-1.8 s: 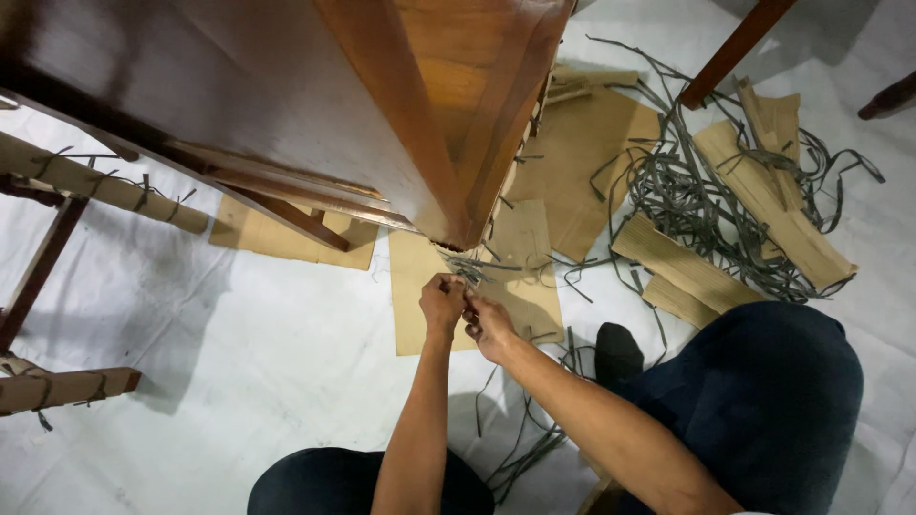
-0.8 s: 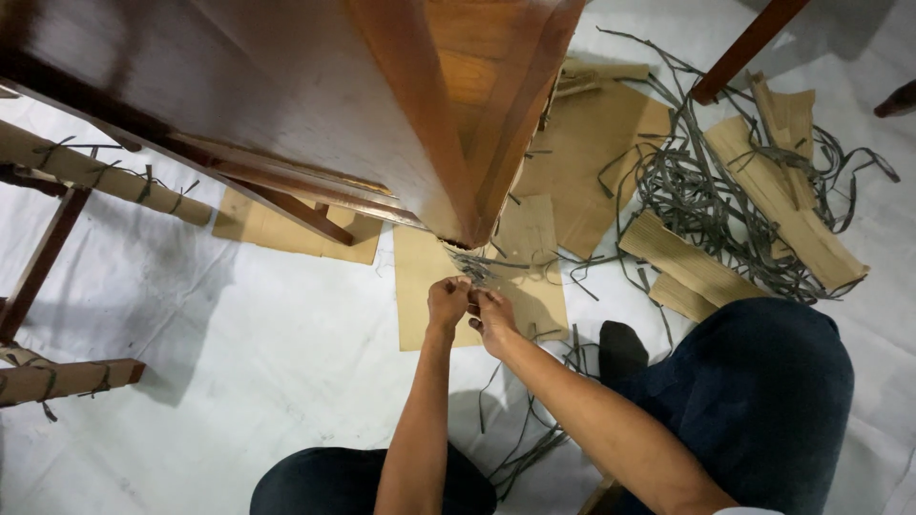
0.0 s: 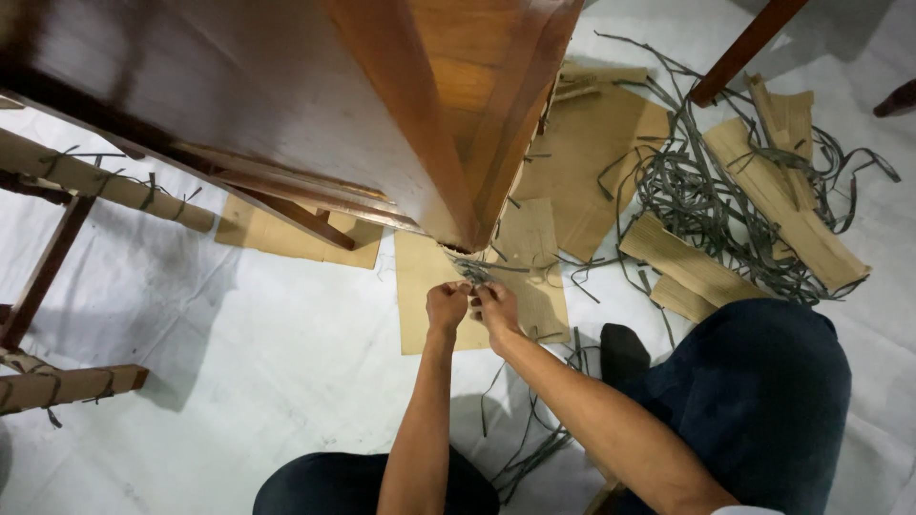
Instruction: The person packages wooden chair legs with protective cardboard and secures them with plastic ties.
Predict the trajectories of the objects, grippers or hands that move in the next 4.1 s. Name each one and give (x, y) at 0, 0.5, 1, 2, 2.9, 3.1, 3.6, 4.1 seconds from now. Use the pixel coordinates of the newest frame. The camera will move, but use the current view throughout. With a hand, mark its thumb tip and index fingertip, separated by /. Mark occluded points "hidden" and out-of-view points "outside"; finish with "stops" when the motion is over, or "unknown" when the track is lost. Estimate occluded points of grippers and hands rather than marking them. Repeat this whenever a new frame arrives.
left hand: (466, 285)/(468, 286) (465, 284)/(462, 284) (467, 286)/(464, 286) (465, 280)/(460, 282) (456, 299)/(449, 290) (460, 316)/(453, 305) (463, 320)/(456, 308) (460, 324)/(453, 313)
right hand: (478, 287)/(474, 290) (477, 284)/(474, 289) (476, 284)/(472, 291) (479, 285)/(474, 285) (518, 307)/(515, 308) (551, 309)/(553, 311) (549, 332)/(552, 334) (533, 309)/(539, 303)

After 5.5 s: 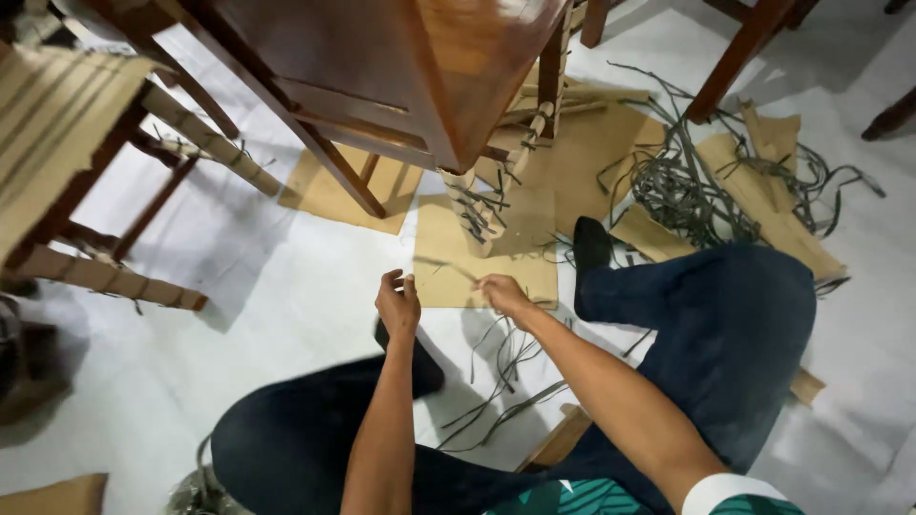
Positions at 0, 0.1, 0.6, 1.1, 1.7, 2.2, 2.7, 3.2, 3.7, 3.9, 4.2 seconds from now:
dark grey plastic tie: (461, 272) (512, 264) (536, 234) (476, 228) (475, 247) (474, 252) (477, 274) (476, 272) (475, 273) (477, 259) (480, 262)
left hand: (411, 275)/(404, 274) (420, 275)/(409, 271) (444, 244)/(439, 221) (467, 230)/(451, 218) (461, 270)/(461, 268) (463, 276)/(464, 277) (469, 285)/(472, 283) (479, 291)/(483, 291) (478, 280)/(476, 282) (473, 263)/(473, 254) (480, 270)/(479, 265)
right hand: (488, 287)/(480, 290) (512, 281)/(506, 281) (548, 210)/(545, 210) (511, 219)/(514, 217) (512, 265)/(517, 263) (506, 275)/(497, 269) (495, 277)/(490, 271) (485, 271)/(480, 264) (488, 280)/(476, 267) (494, 274)/(480, 266) (495, 275)/(482, 267)

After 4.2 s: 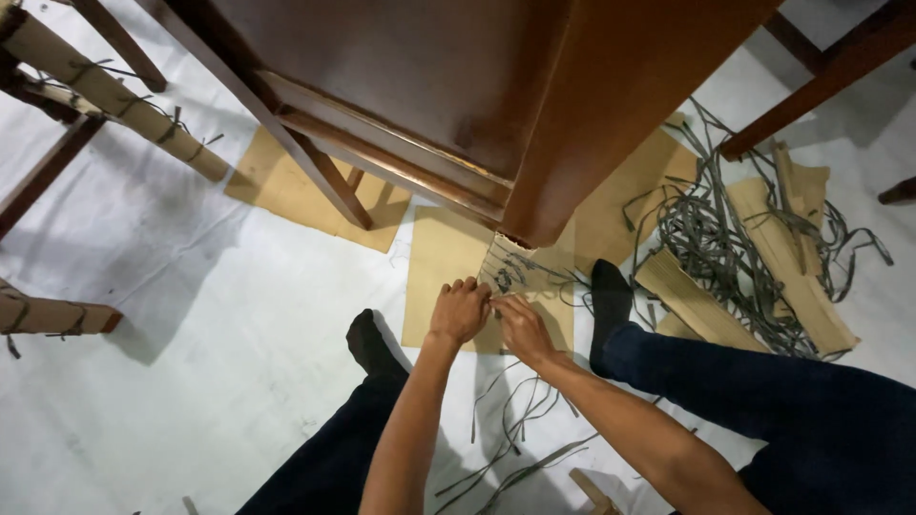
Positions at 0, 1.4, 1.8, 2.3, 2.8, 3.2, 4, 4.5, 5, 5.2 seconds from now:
left hand: (488, 304)/(486, 295) (487, 309)/(493, 297) (486, 303)/(491, 295) (486, 294)/(483, 283) (486, 294)/(485, 292) (491, 289)/(490, 290) (495, 291)/(495, 292) (488, 289)/(482, 290) (471, 287)/(480, 295) (463, 284)/(473, 287)
right hand: (507, 316)/(493, 303) (501, 307)/(497, 303) (508, 300)/(503, 296) (503, 295)/(503, 296) (502, 289)/(501, 292) (499, 294)/(497, 294) (499, 295)/(498, 297) (495, 297)/(494, 298) (506, 298)/(507, 298) (520, 301)/(518, 301)

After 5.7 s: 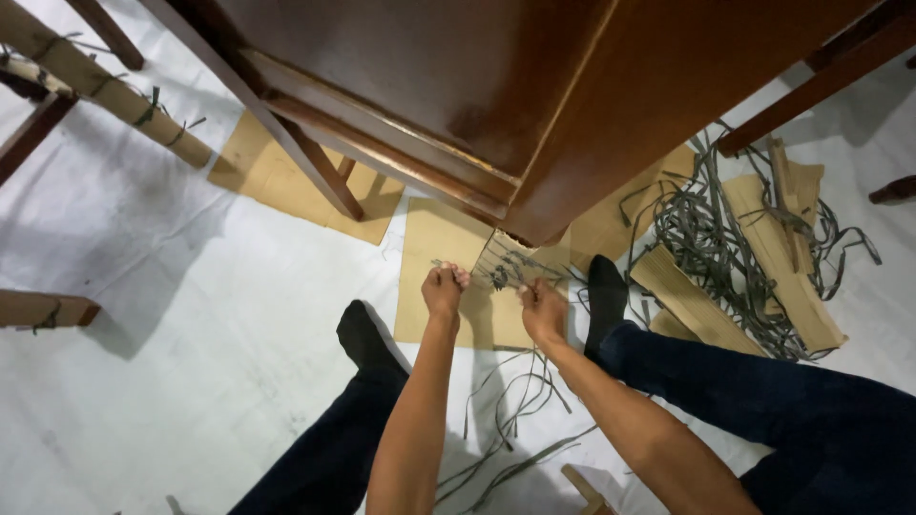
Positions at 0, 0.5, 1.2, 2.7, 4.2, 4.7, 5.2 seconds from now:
dark grey plastic tie: hidden hidden hidden hidden (513, 344) (517, 355) (543, 332)
left hand: (446, 262)/(453, 271) (447, 265)/(456, 272) (481, 279)/(476, 279) (478, 285)/(477, 283) (481, 348)/(476, 344) (495, 376)/(496, 368) (506, 379)/(503, 368)
right hand: (523, 286)/(529, 291) (508, 291)/(506, 293) (505, 287)/(503, 293) (489, 286)/(488, 287) (546, 352)/(544, 351) (534, 377)/(532, 368) (558, 345)/(556, 348)

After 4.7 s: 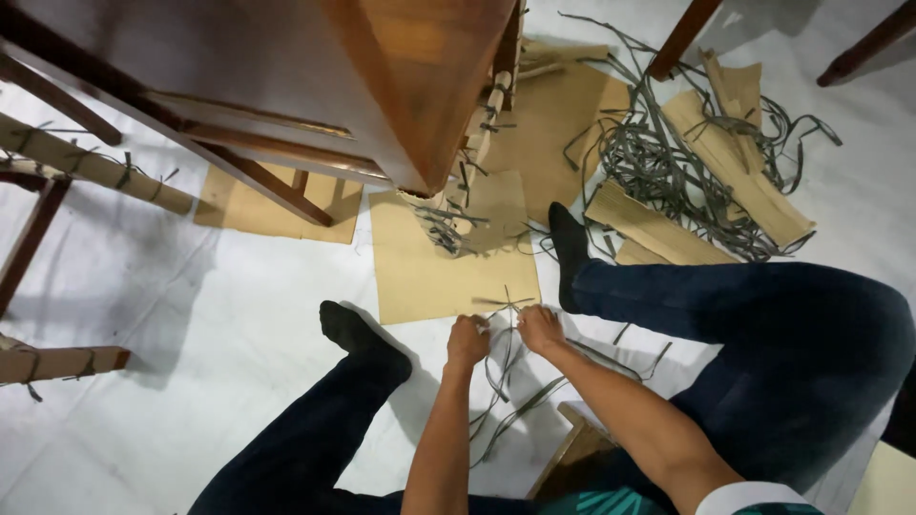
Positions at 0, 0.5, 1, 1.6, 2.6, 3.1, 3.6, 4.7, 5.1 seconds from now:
dark grey plastic tie: (501, 308) (521, 280) (512, 290) (488, 277) (463, 294) (475, 307) (477, 312) (473, 303) (478, 298)
left hand: (485, 332)/(485, 325) (492, 331)/(488, 322) (449, 299)/(447, 294) (440, 303)/(439, 299) (453, 307)/(453, 310) (480, 315)/(477, 315) (485, 316)/(483, 320) (467, 305)/(467, 312) (474, 306)/(472, 307)
right hand: (521, 323)/(518, 316) (538, 288)/(537, 291) (530, 281)/(530, 282) (498, 276)/(498, 276) (493, 302)/(485, 292) (480, 311)/(473, 297) (481, 316)/(470, 298) (490, 308)/(477, 295) (490, 304)/(484, 294)

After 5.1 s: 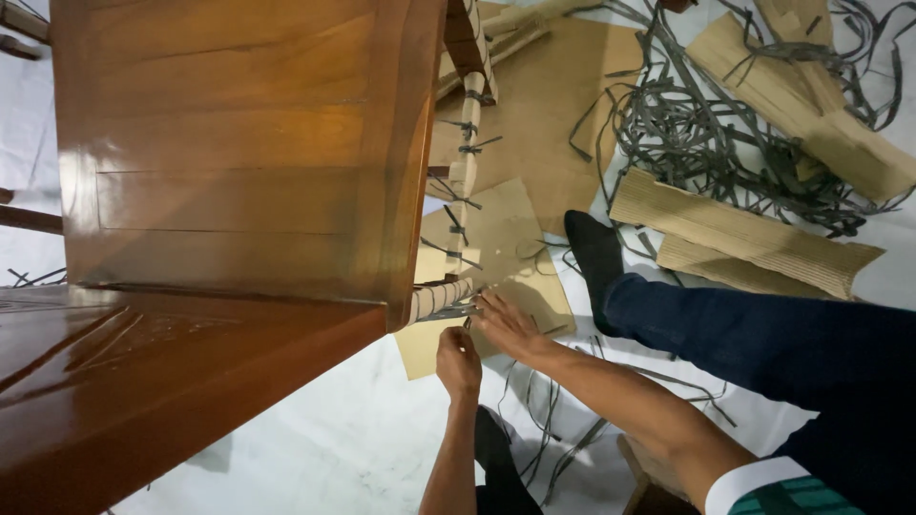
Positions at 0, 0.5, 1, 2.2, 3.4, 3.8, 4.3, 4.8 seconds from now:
left hand: (462, 333)/(462, 333) (460, 322)/(459, 325) (464, 316)/(463, 316) (447, 289)/(445, 281) (451, 312)/(445, 310) (457, 305)/(447, 298) (455, 308)/(453, 300) (455, 306)/(454, 297)
right hand: (483, 321)/(476, 311) (489, 323)/(480, 310) (482, 317)/(478, 303) (495, 319)/(495, 316) (477, 303)/(478, 301) (476, 308)/(475, 313) (473, 328)/(462, 330) (477, 317)/(477, 321)

